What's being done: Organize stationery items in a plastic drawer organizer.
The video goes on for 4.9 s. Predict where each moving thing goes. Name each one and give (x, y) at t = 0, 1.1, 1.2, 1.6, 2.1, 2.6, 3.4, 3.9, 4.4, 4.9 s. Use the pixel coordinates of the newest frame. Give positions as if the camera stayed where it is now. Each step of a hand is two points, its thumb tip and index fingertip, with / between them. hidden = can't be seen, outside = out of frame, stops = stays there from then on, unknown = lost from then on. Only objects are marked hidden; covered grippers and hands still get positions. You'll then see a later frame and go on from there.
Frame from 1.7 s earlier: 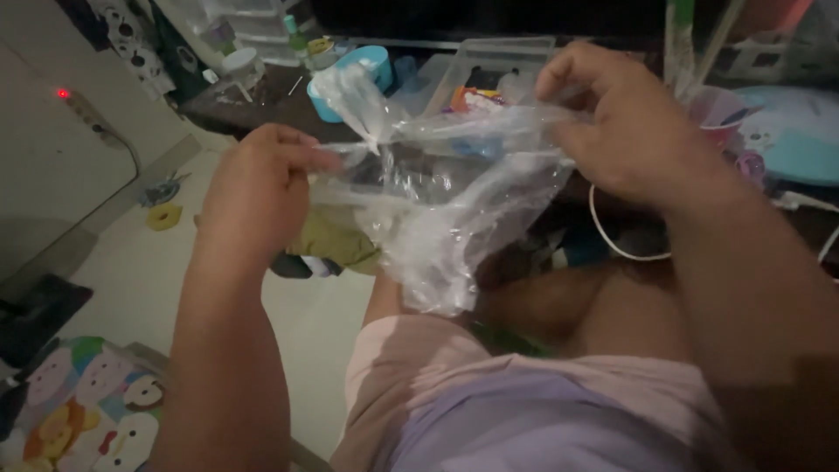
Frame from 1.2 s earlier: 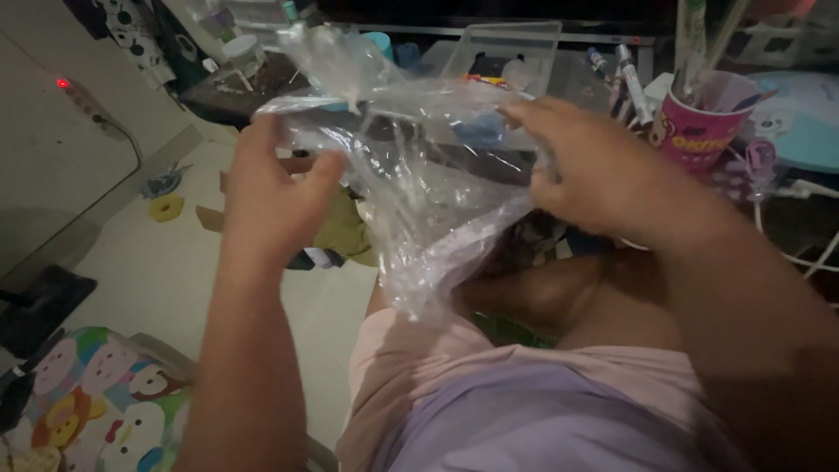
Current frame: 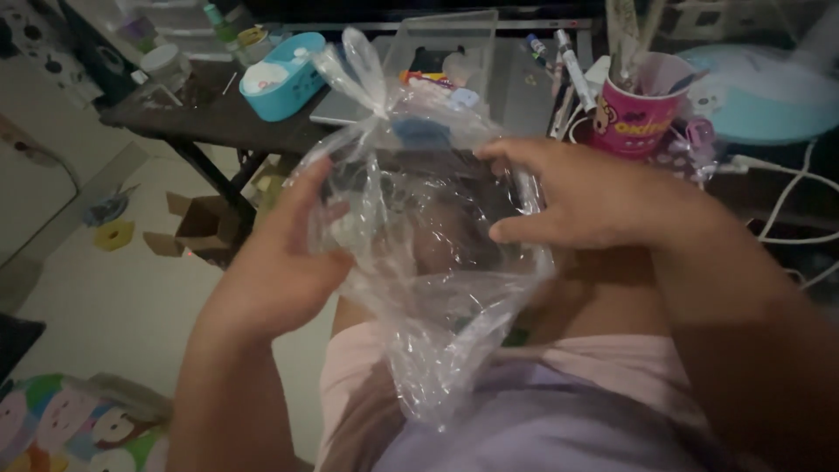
clear knotted plastic bag: (426, 243) (443, 262) (441, 259) (436, 261) (431, 276) (421, 284) (420, 278) (413, 271) (418, 262) (423, 256)
small frosted clear container: hidden hidden hidden hidden hidden hidden (464, 85) (464, 85) (464, 85) (487, 83)
left hand: (345, 255)/(328, 164) (375, 297)/(368, 201) (370, 301)/(363, 203) (363, 300)/(351, 201) (353, 302)/(330, 201) (346, 302)/(321, 211) (352, 300)/(327, 215) (350, 297)/(319, 207) (344, 292)/(312, 201) (351, 277)/(321, 188)
right hand: (499, 238)/(476, 150) (480, 255)/(476, 202) (481, 253)/(478, 204) (484, 245)/(478, 187) (489, 252)/(485, 193) (489, 263)/(480, 201) (468, 244)/(460, 197) (458, 241)/(455, 207) (483, 202)/(491, 189) (513, 108)/(507, 78)

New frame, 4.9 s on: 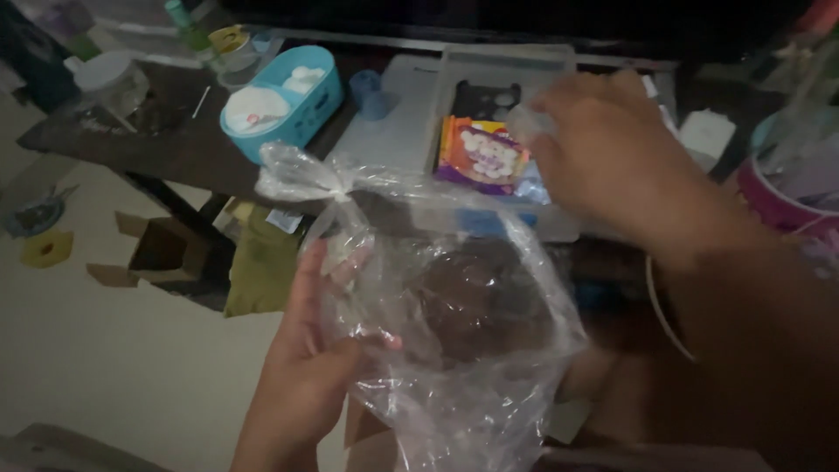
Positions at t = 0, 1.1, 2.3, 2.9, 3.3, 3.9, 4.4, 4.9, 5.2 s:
small frosted clear container: (528, 123) (392, 114) (423, 128) stops
purple packet of white beads: (485, 157) hidden (502, 146) (524, 69) (521, 52) (499, 110) hidden hidden hidden
small orange plastic tool: (447, 142) (447, 142) (447, 142) (447, 142) (447, 142) (447, 142) (498, 121) (515, 112) (513, 101)
left hand: (362, 351)/(321, 241) (365, 353)/(328, 246) (365, 343)/(328, 244) (352, 346)/(316, 245) (353, 344)/(316, 247) (363, 343)/(329, 244) (369, 348)/(334, 246) stops
right hand: (546, 141)/(537, 105) (399, 134)/(410, 102) (498, 192)/(497, 119) (526, 68)/(540, 16) (529, 48)/(539, 0) (501, 123)/(486, 75) (481, 142)/(473, 117) (493, 126)/(503, 94) (493, 170)/(513, 158)

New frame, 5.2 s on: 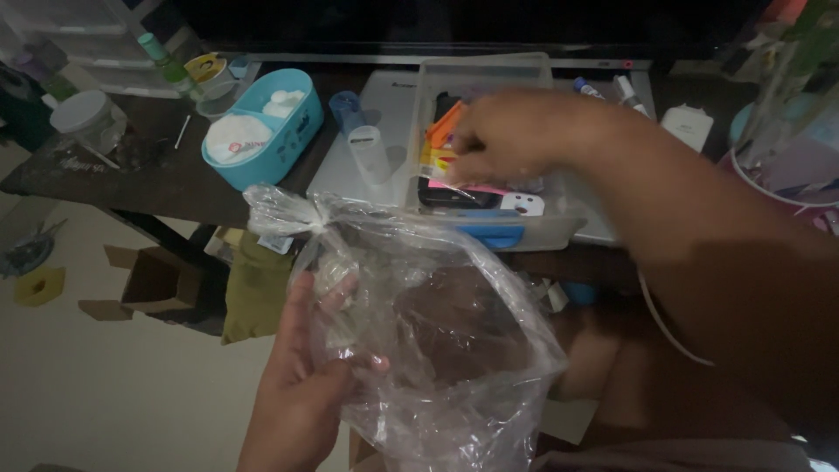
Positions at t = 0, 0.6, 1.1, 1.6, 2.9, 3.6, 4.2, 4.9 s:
clear knotted plastic bag: (426, 337) (427, 337) (420, 338) (417, 335) (416, 339) stops
clear plastic drawer with blue handle: (490, 157) (490, 157) (490, 157) (471, 139) (463, 146) stops
small pale blue item: (498, 172) (498, 172) (498, 172) (498, 172) (498, 172) (488, 154) (462, 112) (475, 99)
left hand: (348, 373)/(307, 271) (348, 372)/(308, 271) (344, 371)/(300, 273) (343, 371)/(296, 275) (340, 376)/(298, 275) (334, 379)/(286, 280) stops
right hand: (453, 182)/(473, 168) (458, 161)/(497, 162) (480, 206)/(441, 155) (475, 180)/(460, 170) (478, 146)/(455, 80) (506, 180)/(489, 130) (473, 143)/(471, 85) (485, 127)/(483, 80)

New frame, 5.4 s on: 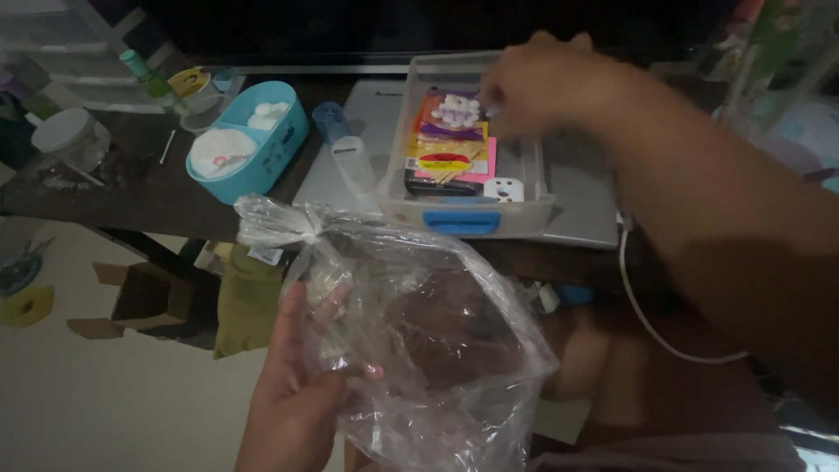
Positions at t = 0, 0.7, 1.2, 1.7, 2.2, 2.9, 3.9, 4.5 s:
small frosted clear container: (354, 164) (354, 164) (354, 164) (354, 164) (354, 164) (382, 114) (516, 138) (527, 133)
white square item with black dots: (503, 190) (498, 125) (498, 93) (510, 90) (536, 84) stops
right hand: (503, 139)/(497, 102) (517, 155)/(505, 112) (513, 113)/(505, 85) (522, 113)/(515, 79) (390, 171)/(372, 107) (382, 118)/(397, 100) (494, 135)/(508, 96) (522, 153)/(514, 96)

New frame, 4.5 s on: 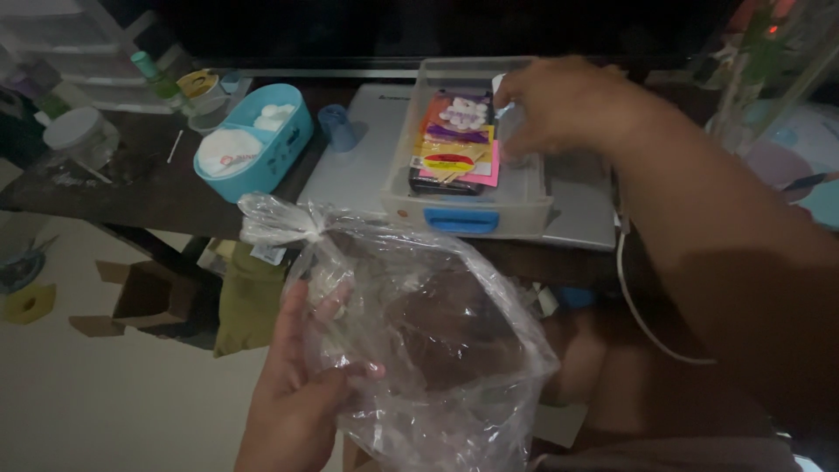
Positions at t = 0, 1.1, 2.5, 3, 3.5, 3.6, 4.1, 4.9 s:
clear knotted plastic bag: (422, 341) (415, 339) (423, 335) (427, 336) (422, 338) (421, 331) (362, 310) (418, 263)
clear plastic drawer with blue handle: (472, 147) (472, 147) (472, 147) (472, 147) (472, 147) (472, 147) (513, 151) (529, 145)
small frosted clear container: (515, 138) (541, 136) stops
translucent blue cap: (337, 127) (334, 127) (533, 161) (538, 167) (553, 172) stops
left hand: (349, 379)/(298, 281) (341, 391)/(293, 285) (347, 379)/(302, 275) (352, 377)/(306, 272) (348, 378)/(307, 272) (349, 373)/(305, 267) (304, 256)/(288, 253) (397, 187)/(428, 160)
right hand: (512, 158)/(504, 103) (352, 145)/(343, 116) (522, 159)/(530, 148) (525, 197)/(526, 142) (523, 203)/(532, 182) (525, 244)/(528, 210) (533, 245)/(530, 225) (536, 247)/(532, 228)

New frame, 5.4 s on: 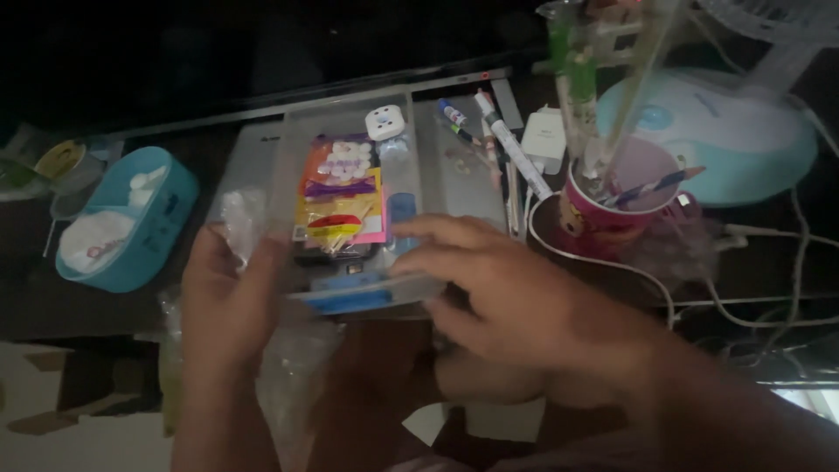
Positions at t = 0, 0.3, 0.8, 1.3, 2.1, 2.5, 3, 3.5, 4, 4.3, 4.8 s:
clear knotted plastic bag: (282, 347) (289, 343) (284, 335) (288, 335) (279, 351) (277, 357) (279, 359) (279, 353) (282, 347) (275, 337) (267, 329)
clear plastic drawer with blue handle: (351, 199) (363, 198) (360, 196) (364, 193) (362, 203) (370, 211) (372, 206) (360, 203) (358, 193) (352, 194) (338, 188)
white marker pen: (513, 146) (513, 146) (490, 107) (469, 119) (417, 155) (323, 201) (306, 204) (295, 196) stops
left hand: (278, 236)/(264, 218) (256, 230)/(215, 178) (260, 229)/(265, 203) (275, 232)/(271, 204) (264, 244)/(258, 210) (274, 245)/(273, 216) (272, 245)/(273, 211) (262, 248)/(264, 215) (254, 237)/(255, 213) (252, 235)/(251, 208) (245, 223)/(240, 197)
right hand: (433, 306)/(398, 273) (498, 215)/(478, 143) (501, 185)/(498, 143) (494, 180)/(482, 150) (396, 146)/(409, 128) (306, 202)/(309, 180) (309, 236)/(311, 217) (366, 197)/(364, 185) (502, 232)/(474, 193) (511, 249)/(484, 207) (540, 267)/(505, 227)

